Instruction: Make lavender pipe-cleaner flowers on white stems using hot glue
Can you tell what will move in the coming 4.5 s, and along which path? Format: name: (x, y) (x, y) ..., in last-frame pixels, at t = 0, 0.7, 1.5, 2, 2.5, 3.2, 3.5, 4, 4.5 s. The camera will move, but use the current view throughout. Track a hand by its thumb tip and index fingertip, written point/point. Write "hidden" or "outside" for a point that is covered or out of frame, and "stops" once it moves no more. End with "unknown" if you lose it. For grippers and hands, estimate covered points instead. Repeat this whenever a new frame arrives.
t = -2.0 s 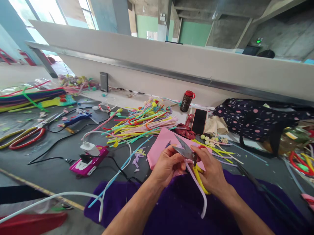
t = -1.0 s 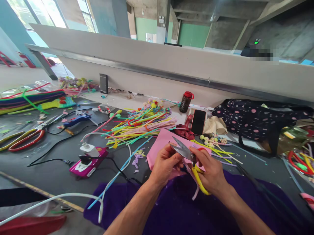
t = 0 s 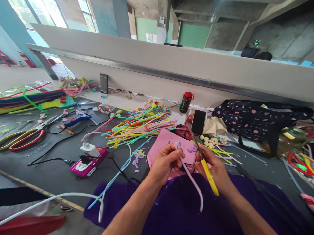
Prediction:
scissors with one yellow and one red handle: (202, 157) (194, 160) (193, 160) (197, 160) (216, 166) (206, 166) (205, 163) stops
lavender pipe-cleaner flower with stem: (190, 175) (189, 182) (189, 180) (188, 176) (178, 209) (171, 230) (172, 222) (173, 223) (180, 229)
left hand: (182, 150)/(180, 152) (182, 152)/(180, 152) (182, 151)/(180, 151) (181, 150)/(180, 151) (177, 172)/(177, 173) (173, 192)/(172, 194) (175, 194)/(173, 196) (176, 194)/(174, 196) (187, 210)/(183, 211)
right hand: (194, 163)/(193, 146) (191, 167)/(190, 150) (190, 166)/(189, 151) (191, 165)/(193, 149) (212, 172)/(214, 157) (214, 173)/(209, 160) (211, 195)/(207, 191) (226, 194)/(227, 203) (238, 207)/(238, 210)

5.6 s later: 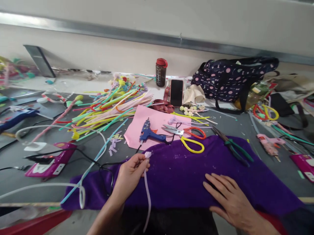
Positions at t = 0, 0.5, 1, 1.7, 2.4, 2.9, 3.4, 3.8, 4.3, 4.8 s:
lavender pipe-cleaner flower with stem: (147, 189) (156, 192) (146, 167) (151, 171) (162, 169) (163, 170) (161, 168) (161, 169) (161, 170) (155, 171)
left hand: (151, 161)/(149, 161) (161, 156)/(161, 159) (160, 139)/(163, 144) (165, 144)/(171, 153) (163, 145)/(162, 134) (167, 148)/(165, 143) (169, 149)/(169, 149) (169, 150)/(169, 150) (169, 148)/(167, 149) (162, 146)/(165, 149)
right hand: (215, 206)/(205, 187) (210, 189)/(202, 172) (174, 136)/(171, 134) (167, 149)/(164, 143) (167, 145)/(168, 143) (165, 147)/(167, 144) (170, 147)/(166, 137) (169, 147)/(166, 141) (168, 147)/(165, 145) (169, 140)/(165, 137)

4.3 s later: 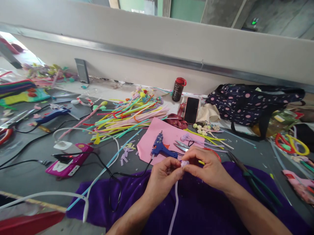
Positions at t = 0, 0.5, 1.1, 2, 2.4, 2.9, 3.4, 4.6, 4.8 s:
lavender pipe-cleaner flower with stem: (177, 195) (170, 194) (166, 196) (166, 196) (164, 195) (164, 196) (169, 198) (179, 192) (178, 194)
left hand: (185, 169)/(183, 169) (179, 165)/(181, 170) (184, 170)/(182, 178) (183, 169)/(182, 177) (183, 170)/(181, 175) (183, 169)/(181, 175) (180, 167)/(180, 171) (175, 161)/(177, 158) (173, 164)/(175, 165)
right hand: (185, 167)/(182, 165) (188, 161)/(183, 157) (184, 172)/(180, 165) (184, 170)/(181, 165) (188, 168)/(180, 154) (183, 171)/(181, 165) (187, 160)/(182, 154) (171, 176)/(171, 183) (170, 177)/(175, 187)

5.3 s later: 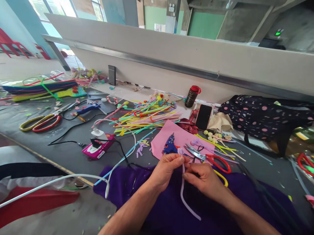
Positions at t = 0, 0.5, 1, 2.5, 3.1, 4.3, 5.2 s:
scissors with one yellow and one red handle: (206, 159) (206, 159) (206, 159) (224, 166) (219, 171) (201, 176) (200, 176)
lavender pipe-cleaner flower with stem: (183, 189) (181, 188) (187, 191) (191, 185) (192, 188) (198, 187) (197, 187)
left hand: (184, 158)/(188, 162) (186, 159)/(189, 163) (192, 167)/(197, 175) (182, 158)/(184, 164) (184, 160)/(186, 165) (190, 165)/(190, 166) (190, 165)/(190, 165)
right hand: (185, 174)/(191, 182) (191, 168)/(193, 171) (203, 160)/(198, 160) (220, 173)/(221, 154) (215, 183)/(214, 160) (197, 186)/(204, 164) (198, 186)/(203, 165)

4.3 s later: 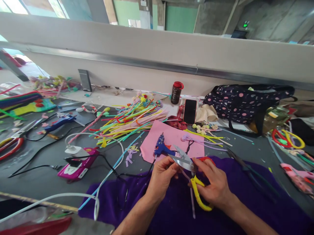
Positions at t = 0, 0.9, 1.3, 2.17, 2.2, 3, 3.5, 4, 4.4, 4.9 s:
scissors with one yellow and one red handle: (193, 172) (193, 171) (194, 172) (194, 172) (194, 172) (204, 169) (202, 169) (197, 170) (197, 174) (197, 175)
lavender pipe-cleaner flower with stem: (190, 185) (190, 185) (190, 185) (190, 185) (190, 185) (189, 182) (181, 188) (178, 194) (178, 193) (177, 191)
left hand: (180, 164)/(182, 165) (181, 164)/(181, 164) (181, 163)/(181, 163) (181, 164)/(181, 164) (181, 163)/(181, 164) (178, 160)/(179, 162) (178, 164)/(176, 167) (179, 168)/(175, 170) (180, 168)/(174, 169) (178, 164)/(172, 165)
right hand: (191, 183)/(194, 160) (192, 183)/(194, 160) (192, 183)/(194, 161) (192, 184)/(194, 162) (192, 184)/(194, 162) (201, 179)/(201, 158) (199, 179)/(198, 160) (196, 183)/(194, 163) (196, 187)/(193, 165) (196, 187)/(193, 165)

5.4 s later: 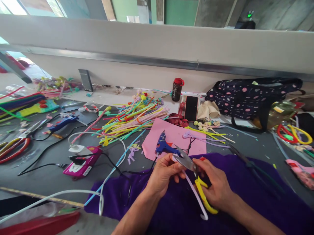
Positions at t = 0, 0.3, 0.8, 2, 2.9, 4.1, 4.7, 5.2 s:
scissors with one yellow and one red handle: (196, 173) (195, 175) (199, 176) (199, 177) (210, 169) (204, 175) (206, 169) (204, 171)
lavender pipe-cleaner flower with stem: (191, 185) (193, 186) (196, 187) (193, 193) (184, 194) (171, 195) (171, 195) (174, 196)
left hand: (184, 164)/(180, 165) (184, 165)/(180, 165) (187, 168)/(182, 167) (188, 171)/(186, 169) (183, 167)/(181, 169) (181, 164)/(183, 171) (177, 161)/(179, 168) (176, 158)/(179, 165)
right hand: (197, 183)/(194, 162) (194, 186)/(193, 163) (198, 184)/(196, 163) (196, 190)/(195, 167) (205, 178)/(203, 158) (202, 186)/(200, 163) (204, 179)/(202, 158) (202, 182)/(199, 160)

